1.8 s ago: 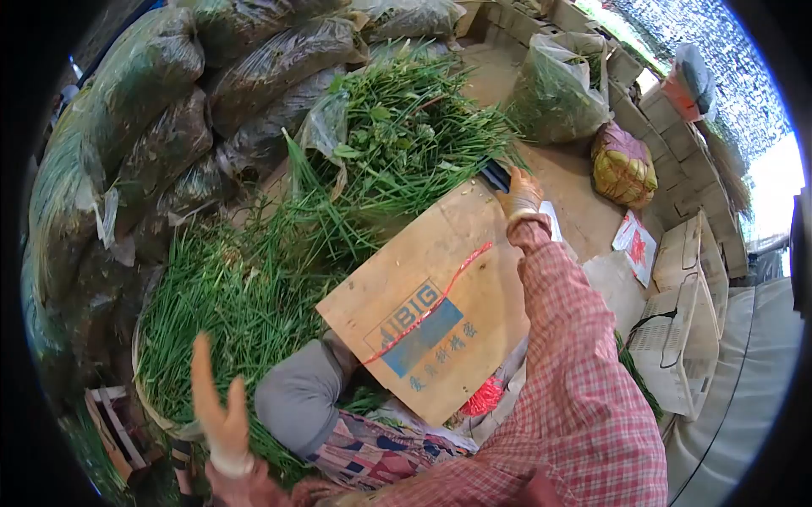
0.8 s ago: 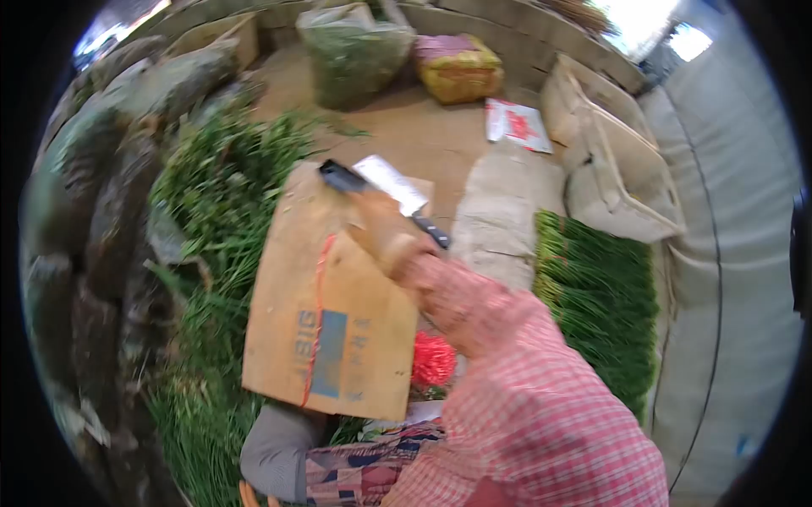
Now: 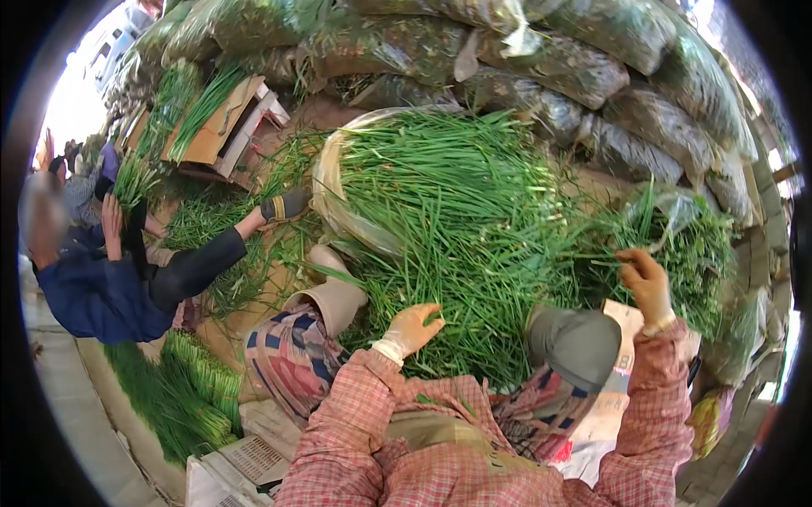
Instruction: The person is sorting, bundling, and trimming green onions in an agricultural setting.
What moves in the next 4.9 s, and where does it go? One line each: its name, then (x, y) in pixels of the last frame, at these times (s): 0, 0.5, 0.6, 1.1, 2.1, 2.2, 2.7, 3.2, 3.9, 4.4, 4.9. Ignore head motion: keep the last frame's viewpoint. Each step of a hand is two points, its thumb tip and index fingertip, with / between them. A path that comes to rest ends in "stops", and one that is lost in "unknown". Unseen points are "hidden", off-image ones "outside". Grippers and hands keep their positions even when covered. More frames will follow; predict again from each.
bunch of green onions: hidden hidden hidden (359, 200) (387, 216) (392, 215) (333, 230) (229, 199) (469, 291) (420, 332) (410, 351)
left hand: (441, 321)/(438, 302) (349, 222)/(326, 205) (340, 227)/(313, 218) (344, 210)/(323, 211) (352, 218)/(353, 209) (350, 219)/(351, 211) (255, 241)/(264, 224) (244, 225)/(233, 188) (489, 435)/(524, 434) (293, 309)/(357, 261) (349, 288)/(365, 195)
right hand: (623, 268)/(619, 258) (389, 180)/(376, 137) (378, 184)/(364, 141) (374, 211)/(366, 167) (375, 239)/(360, 205) (374, 238)/(362, 204) (425, 205)/(409, 201) (386, 228)/(341, 246) (475, 381)/(443, 334) unknown

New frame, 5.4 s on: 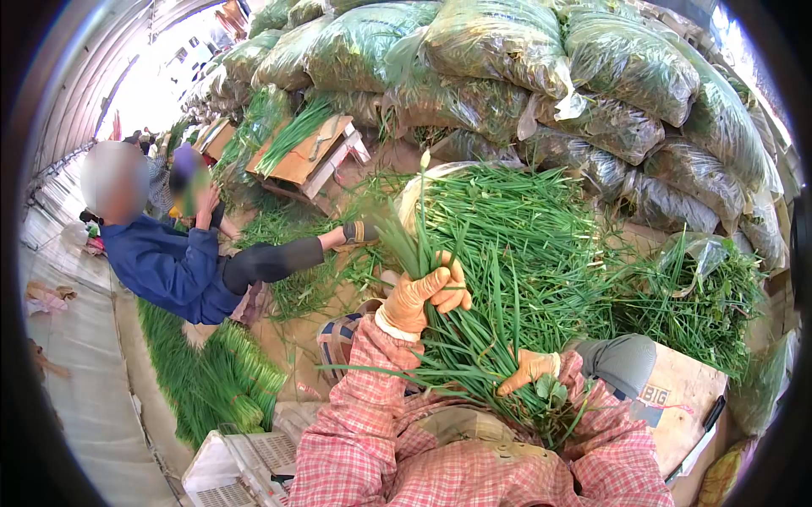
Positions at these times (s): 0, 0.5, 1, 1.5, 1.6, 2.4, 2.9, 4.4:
bunch of green onions: (463, 327) (458, 303) (471, 299) (480, 290) (465, 281) (404, 254) (417, 279) (408, 341)
single long green stalk: hidden (481, 219) (579, 162) (640, 138) (630, 159) hidden hidden hidden
left hand: (441, 272)/(462, 266) (488, 309)/(491, 293) (501, 319)/(504, 301) (503, 296)/(504, 280) (491, 291)/(489, 277) (391, 226)/(392, 225) (467, 258)/(460, 274) (317, 235)/(322, 276)
right hand: (501, 394)/(478, 356) (484, 222)/(472, 217) unknown

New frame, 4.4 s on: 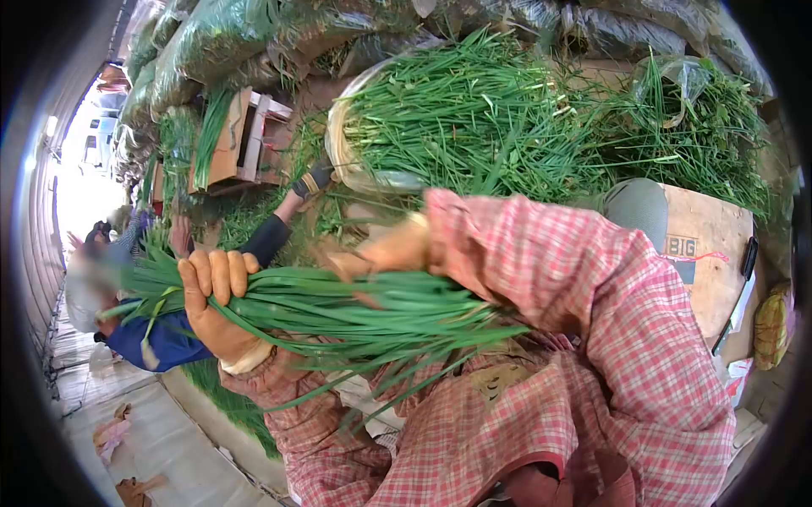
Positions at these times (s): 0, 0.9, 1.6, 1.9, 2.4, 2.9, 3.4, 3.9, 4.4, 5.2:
bunch of green onions: (330, 308) (351, 306) (342, 320) (301, 340) (289, 333) (330, 325) (342, 329) (340, 331) (349, 325) (371, 318)
handful of loose leaves and weeds: hidden (474, 315) (571, 122) hidden hidden hidden hidden hidden hidden hidden
left hand: (180, 260)/(207, 294) (256, 331)/(267, 343) (249, 350)/(263, 361) (232, 366)/(249, 373) (206, 354)/(227, 363) (236, 364)/(256, 377) (250, 382)/(270, 393) (261, 384)/(281, 394) (273, 378)/(291, 389) (290, 375)/(305, 384)
right hand: (339, 275)/(318, 289) (457, 289)/(439, 268) (582, 154)/(577, 144) (363, 314)/(339, 254) (366, 233)/(367, 234) (469, 233)/(471, 203) (446, 235)/(446, 228) (387, 304)/(399, 291) (394, 282)/(395, 267) (427, 259)/(430, 257)

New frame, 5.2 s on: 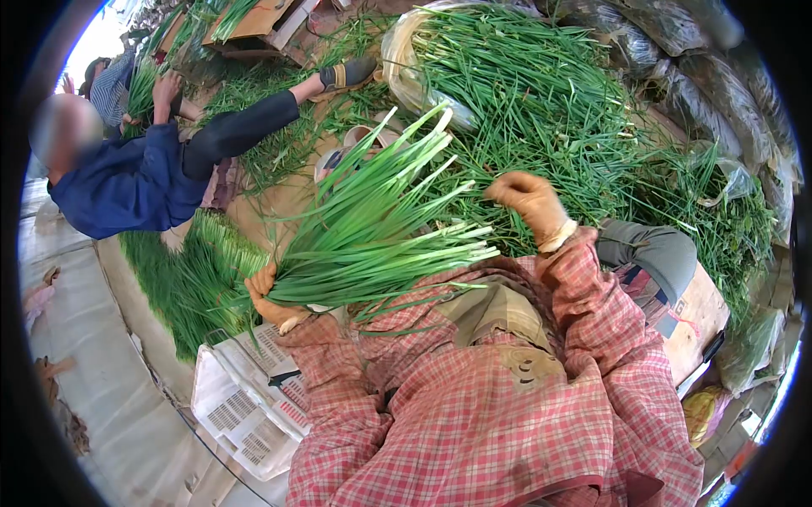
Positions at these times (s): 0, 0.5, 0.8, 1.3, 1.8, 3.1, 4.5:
bunch of green onions: (368, 238) (360, 240) (361, 242) (351, 248) (277, 205) hidden hidden
left hand: (246, 276)/(260, 293) (246, 291)/(262, 305) (250, 289)/(265, 306) (230, 285)/(248, 295) (116, 205)/(134, 230) unknown
right hand: (491, 196)/(490, 196) (449, 262)/(452, 259) (584, 334)/(587, 323) (436, 247)/(433, 232) (420, 254)/(420, 214) (528, 199)/(532, 177) (543, 53)/(583, 16)

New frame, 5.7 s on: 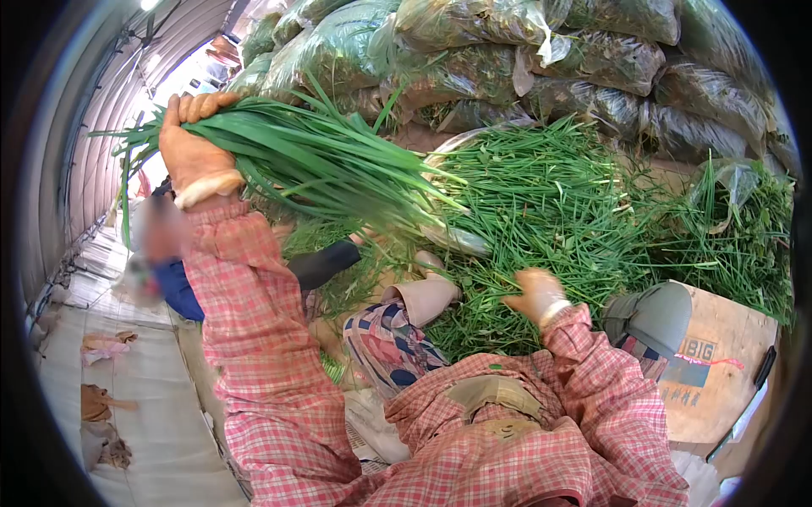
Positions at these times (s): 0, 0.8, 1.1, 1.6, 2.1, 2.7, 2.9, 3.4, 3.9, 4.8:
bunch of green onions: (317, 158) (510, 266) (513, 279) (540, 281) (490, 301) (479, 312) (474, 314) (477, 312) (465, 304) (480, 311)
left hand: (180, 92)/(182, 125) (406, 348)/(407, 324) (460, 260)/(453, 252) (405, 329)/(404, 328) (462, 267)/(479, 233) (474, 294)/(505, 260) (469, 295)/(500, 257) (474, 297)/(499, 252) (463, 281)/(475, 254) (483, 297)/(506, 270)
right hand: (504, 300)/(510, 281) (499, 286)/(481, 267) (498, 310)/(490, 288) (522, 291)/(515, 267) (500, 348)/(518, 290) (491, 236)/(491, 215) (570, 146)/(565, 136) (531, 185)/(535, 181) (486, 232)/(491, 231) (454, 83)/(465, 78)

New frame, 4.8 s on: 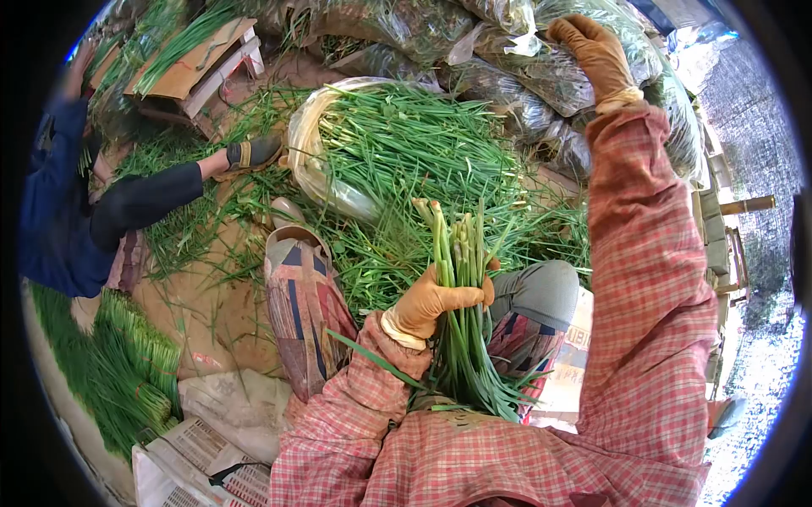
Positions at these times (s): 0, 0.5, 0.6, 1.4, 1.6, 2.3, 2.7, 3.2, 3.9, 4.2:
bunch of green onions: (463, 311) (463, 307) (461, 308) (440, 319) (444, 310) (451, 331) (449, 330) (477, 344) (451, 218) (418, 181)
left hand: (483, 297)/(494, 262) (469, 293)/(487, 239) (467, 291)/(482, 242) (398, 236)/(420, 217) (456, 289)/(441, 255) (458, 314)/(455, 264) (449, 307)/(451, 282) (477, 319)/(483, 300) (381, 89)/(380, 82) (441, 97)/(434, 102)
right hand: (529, 32)/(522, 32) (398, 162)/(382, 171) (410, 194)/(392, 198) (428, 339)/(418, 295) (429, 329)/(451, 280) (467, 304)/(468, 289) (519, 330)/(515, 305) (434, 281)/(409, 264) (635, 214)/(612, 178) (525, 291)/(514, 270)

